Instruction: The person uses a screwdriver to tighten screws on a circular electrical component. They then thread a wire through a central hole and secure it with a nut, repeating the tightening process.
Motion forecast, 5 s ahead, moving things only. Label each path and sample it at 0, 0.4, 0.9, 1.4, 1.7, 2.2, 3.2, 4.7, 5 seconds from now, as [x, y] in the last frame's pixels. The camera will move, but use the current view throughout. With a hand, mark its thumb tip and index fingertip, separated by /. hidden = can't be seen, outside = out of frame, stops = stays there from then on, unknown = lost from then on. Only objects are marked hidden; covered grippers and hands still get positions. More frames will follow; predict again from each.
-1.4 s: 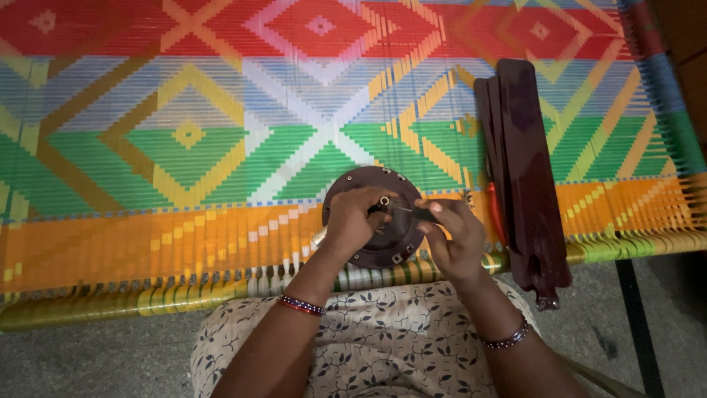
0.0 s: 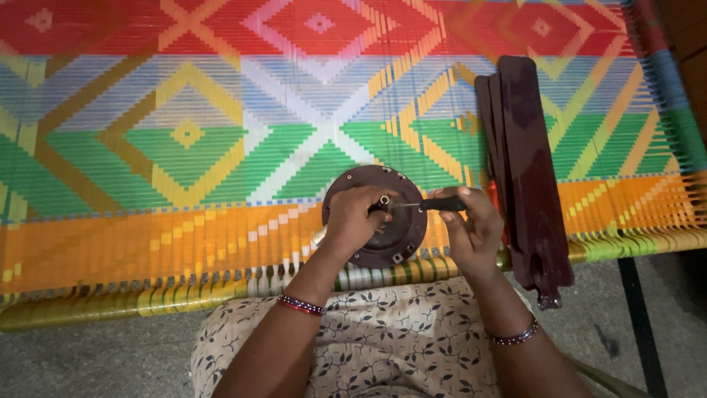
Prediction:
right hand: [443, 209]/[455, 188] [444, 206]/[456, 182] [446, 204]/[454, 179] [446, 200]/[471, 180] [445, 200]/[470, 180] [443, 202]/[466, 182] [427, 205]/[444, 182] [431, 214]/[442, 191] [424, 215]/[430, 202]

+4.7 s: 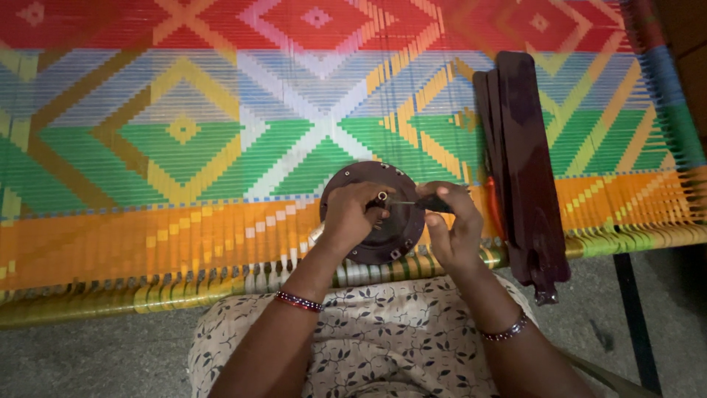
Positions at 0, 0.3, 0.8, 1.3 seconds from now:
right hand: [429, 212]/[441, 189] [423, 213]/[428, 200] [418, 209]/[436, 193] [418, 222]/[425, 202]

